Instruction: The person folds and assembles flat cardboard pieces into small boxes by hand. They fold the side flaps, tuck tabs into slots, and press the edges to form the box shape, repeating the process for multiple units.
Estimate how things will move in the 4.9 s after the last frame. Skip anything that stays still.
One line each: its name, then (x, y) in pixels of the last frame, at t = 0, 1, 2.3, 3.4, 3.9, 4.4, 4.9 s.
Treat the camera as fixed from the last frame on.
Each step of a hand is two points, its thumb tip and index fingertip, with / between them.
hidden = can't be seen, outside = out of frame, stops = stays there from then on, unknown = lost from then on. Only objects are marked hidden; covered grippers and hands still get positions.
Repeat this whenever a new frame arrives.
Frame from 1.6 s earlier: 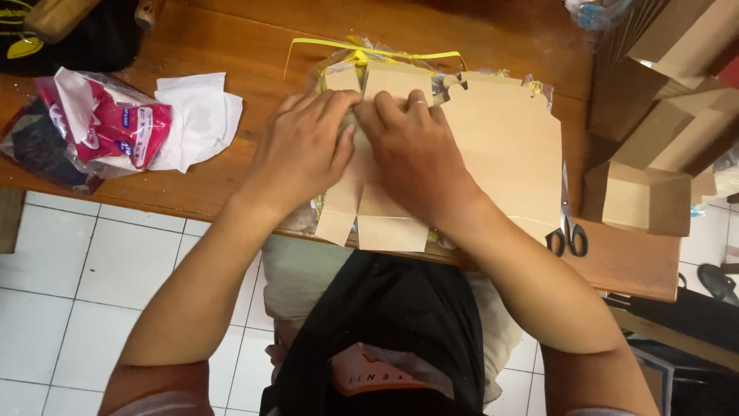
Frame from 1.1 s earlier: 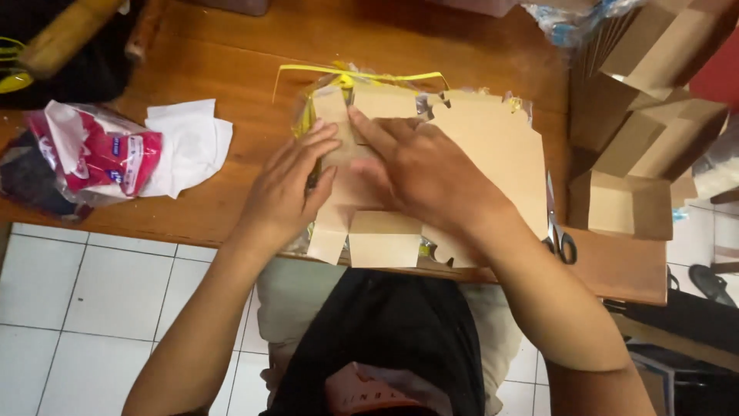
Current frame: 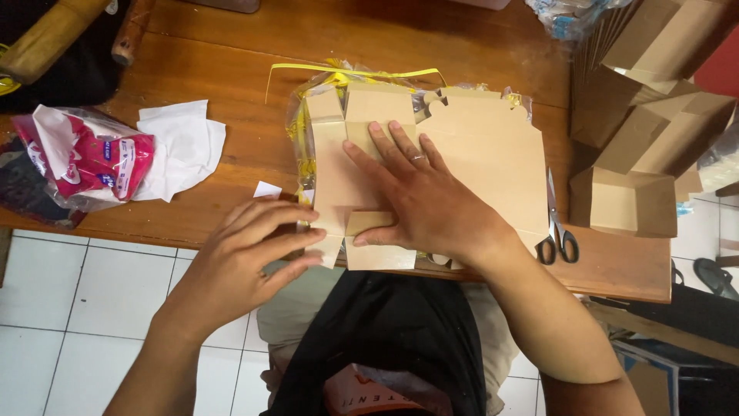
left hand: (317, 260)/(321, 238) (335, 242)/(311, 218) (370, 194)/(368, 142) (383, 197)/(385, 147) (399, 198)/(420, 155) stops
right hand: (354, 244)/(346, 146) (355, 246)/(353, 145) (368, 239)/(382, 129) (437, 151)/(446, 97) (434, 151)/(439, 100) (449, 145)/(460, 124) (459, 168)/(440, 151)

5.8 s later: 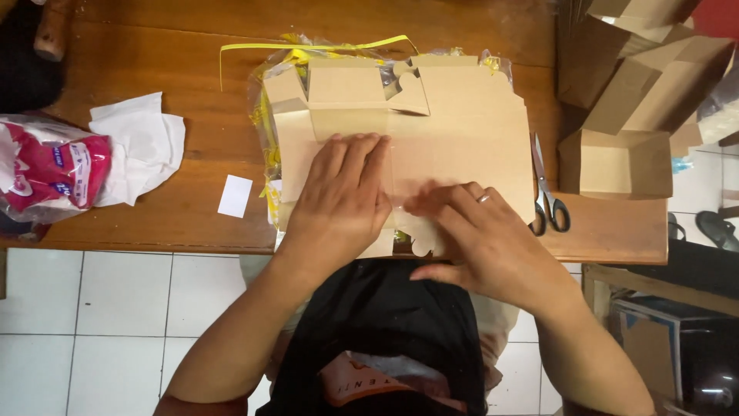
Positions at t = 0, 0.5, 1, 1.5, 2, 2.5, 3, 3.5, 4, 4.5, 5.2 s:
brown cardboard box blank: (401, 159) (400, 161) (399, 158) (400, 155) (405, 157) (409, 155) (408, 144) (397, 146) (400, 150) stops
left hand: (370, 184)/(384, 140) (377, 186)/(386, 143) (376, 189)/(386, 143) (418, 224)/(386, 140) (410, 216)/(386, 132) (435, 226)/(426, 216) (444, 194)/(436, 176) (478, 244)/(461, 203) (479, 238)/(462, 204) (469, 236)/(460, 201) (475, 243)/(465, 201)
right hand: (411, 280)/(413, 205) (440, 247)/(419, 223) (413, 220)/(424, 168) (427, 219)/(452, 142) (462, 259)/(466, 163) (493, 238)/(480, 209) (480, 207)/(480, 173) (472, 206)/(518, 115) (481, 127)/(486, 87) (465, 109)/(478, 61) (463, 109)/(487, 67)

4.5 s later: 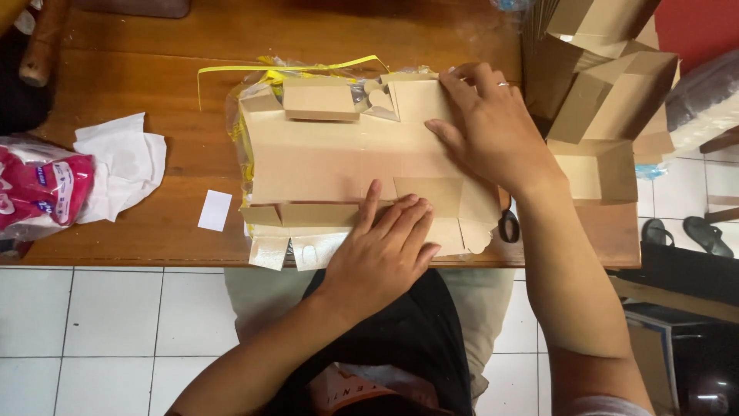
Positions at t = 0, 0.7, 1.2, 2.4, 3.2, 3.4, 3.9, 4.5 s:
left hand: (440, 244)/(430, 211) (445, 251)/(435, 211) (445, 251)/(436, 212) (445, 250)/(436, 211) (446, 250)/(437, 211) (446, 251)/(436, 209) (447, 251)/(437, 209) (422, 223)/(434, 208)
right hand: (433, 124)/(443, 80) (432, 124)/(450, 86) (442, 111)/(440, 113) (435, 167)/(428, 139) (434, 167)/(428, 138) (434, 167)/(428, 138) (435, 168)/(429, 140) (430, 174)/(425, 140)

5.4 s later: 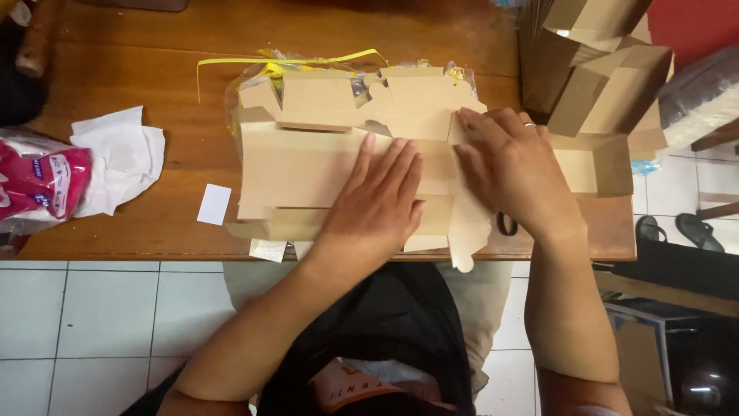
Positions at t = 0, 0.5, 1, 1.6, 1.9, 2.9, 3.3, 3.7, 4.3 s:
left hand: (423, 203)/(418, 157) (410, 216)/(411, 174) (411, 214)/(409, 172) (413, 210)/(409, 169) (412, 212)/(411, 167) (423, 194)/(411, 152) (464, 251)/(457, 229) (449, 246)/(448, 215) (450, 260)/(441, 226)
right hand: (462, 150)/(462, 115) (464, 161)/(465, 150) (466, 162)/(456, 159) (462, 179)/(451, 161) (437, 181)/(449, 161) (438, 279)/(453, 227) (469, 246)/(464, 230) (470, 237)/(461, 226) (464, 235)/(509, 179)

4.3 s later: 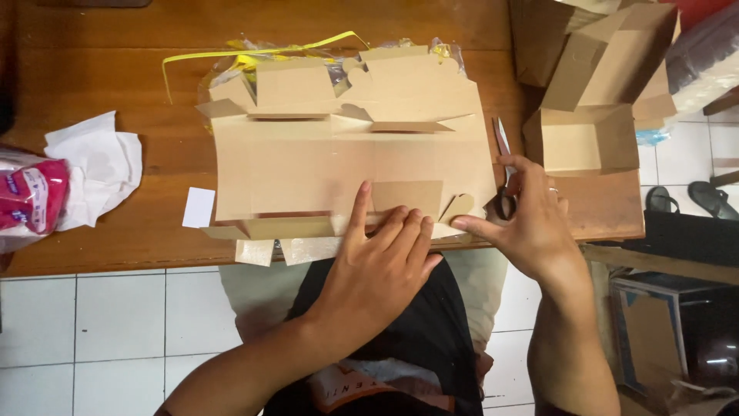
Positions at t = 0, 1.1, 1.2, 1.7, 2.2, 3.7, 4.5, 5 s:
brown cardboard box blank: (352, 172) (350, 164) (356, 166) (378, 141) (388, 139) (407, 126) (404, 110) (400, 105)
left hand: (441, 256)/(429, 220) (417, 242)/(424, 211) (408, 238)/(416, 205) (397, 249)/(412, 226) (393, 242)/(392, 248) (376, 219)/(372, 211) (394, 187)/(368, 174) (435, 229)/(424, 178)
right hand: (457, 226)/(502, 163) (436, 134)/(436, 128) (460, 150)/(460, 144) (484, 149)/(491, 153) (486, 171)/(487, 148) (475, 230)/(468, 192) (476, 180)/(491, 193) (436, 194)/(433, 173)

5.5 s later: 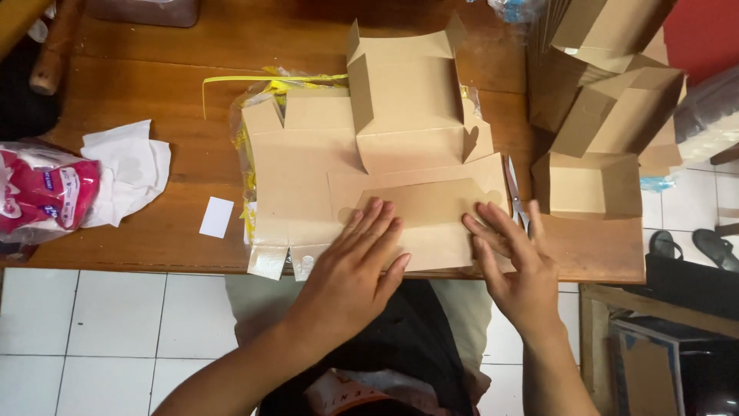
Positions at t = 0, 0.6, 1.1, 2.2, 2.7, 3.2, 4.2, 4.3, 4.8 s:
brown cardboard box blank: (413, 143) (415, 155) (409, 171) (411, 187) (406, 188) (407, 191) (413, 197) (416, 200) (415, 206)
left hand: (408, 259)/(401, 221) (377, 256)/(384, 213) (381, 265)/(371, 229) (362, 256)/(358, 209) (379, 263)/(368, 215) (390, 270)/(380, 221) (340, 279)/(353, 213) (341, 278)/(353, 217) (362, 275)/(358, 216)
right hand: (479, 241)/(488, 207) (492, 236)/(482, 252) (471, 245)/(470, 264) (504, 234)/(500, 211) (443, 258)/(437, 227) (442, 257)/(440, 230) (451, 219)/(489, 159) (449, 217)/(498, 152) (464, 207)/(489, 156)

